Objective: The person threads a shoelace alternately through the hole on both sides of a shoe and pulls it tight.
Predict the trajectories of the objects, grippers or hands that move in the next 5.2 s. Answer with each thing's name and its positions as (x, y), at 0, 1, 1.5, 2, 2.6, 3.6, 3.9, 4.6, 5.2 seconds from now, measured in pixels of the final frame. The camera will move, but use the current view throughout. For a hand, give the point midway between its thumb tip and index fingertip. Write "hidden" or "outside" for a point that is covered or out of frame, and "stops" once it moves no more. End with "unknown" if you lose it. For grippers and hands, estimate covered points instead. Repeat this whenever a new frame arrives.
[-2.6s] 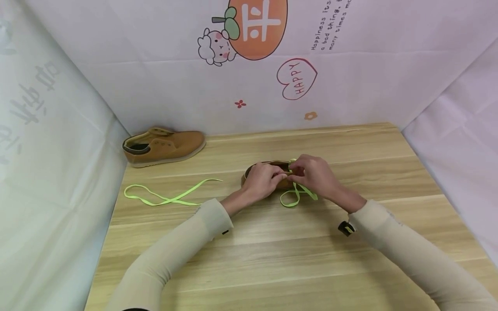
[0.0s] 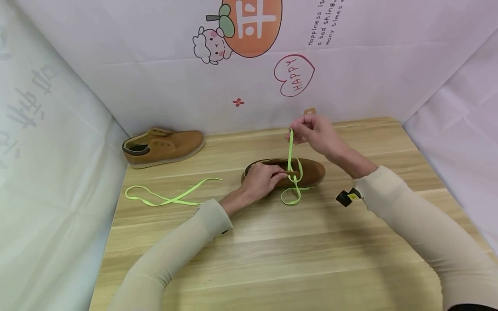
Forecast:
left hand: (291, 176) (291, 176) (292, 175) (291, 175) (271, 166) (266, 157) (270, 158) (277, 158) (281, 159)
right hand: (296, 129) (283, 104) (280, 104) (273, 111) (264, 131) (261, 216) (264, 219) (310, 200) (318, 192)

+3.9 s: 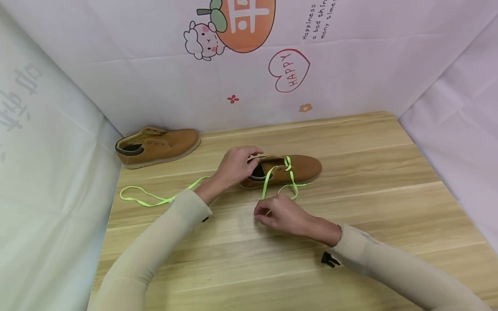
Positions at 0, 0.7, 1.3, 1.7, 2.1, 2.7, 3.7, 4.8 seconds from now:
left hand: (266, 156) (273, 155) (277, 157) stops
right hand: (261, 218) (307, 197) (315, 189) (312, 190) (310, 191) (314, 191) (310, 191) (304, 165)

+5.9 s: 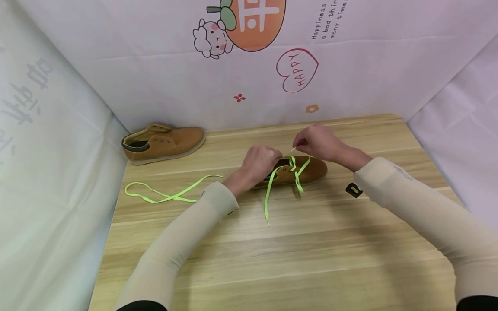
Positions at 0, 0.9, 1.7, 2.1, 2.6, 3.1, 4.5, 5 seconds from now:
right hand: (301, 148) (301, 153) (295, 157) (294, 155) (292, 154) (290, 154) (292, 145) (290, 126)

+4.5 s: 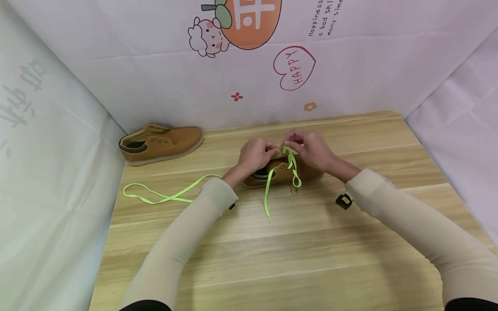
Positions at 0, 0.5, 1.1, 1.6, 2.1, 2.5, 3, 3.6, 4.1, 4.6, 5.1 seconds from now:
left hand: (284, 152) (284, 152) (279, 156) (278, 156) (280, 157) (282, 155) (283, 156) (287, 155) (283, 155) (286, 167) (286, 172)
right hand: (290, 143) (288, 124) (272, 127) (269, 134) (271, 136) (278, 140) (294, 141) (300, 135) (308, 141) (306, 147) (299, 152)

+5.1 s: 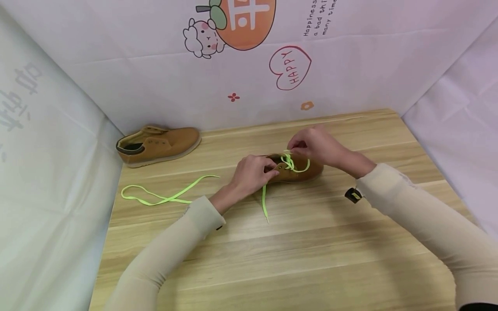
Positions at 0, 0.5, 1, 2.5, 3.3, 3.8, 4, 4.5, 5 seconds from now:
neon green shoelace: (289, 163) (289, 164) (291, 167) (286, 165) (266, 200) (286, 162) (286, 164) (282, 170) (280, 173)
right hand: (295, 151) (291, 155) (290, 162) (287, 168) (284, 171) (287, 184) (286, 189) (280, 207) (276, 223)

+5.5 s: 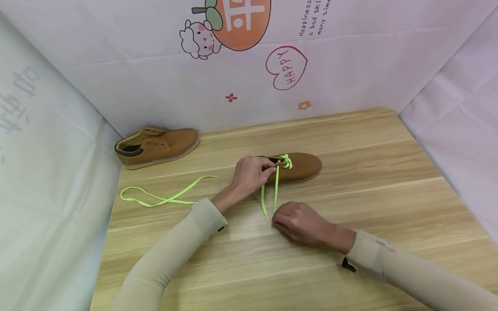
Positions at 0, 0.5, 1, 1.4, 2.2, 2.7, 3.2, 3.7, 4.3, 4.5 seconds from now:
left hand: (280, 169) (281, 170) (279, 165) (273, 157) (274, 155) stops
right hand: (280, 224) (290, 218) (288, 216) (276, 211) (269, 210) (268, 209) (265, 209) (266, 211) (278, 171) (285, 155)

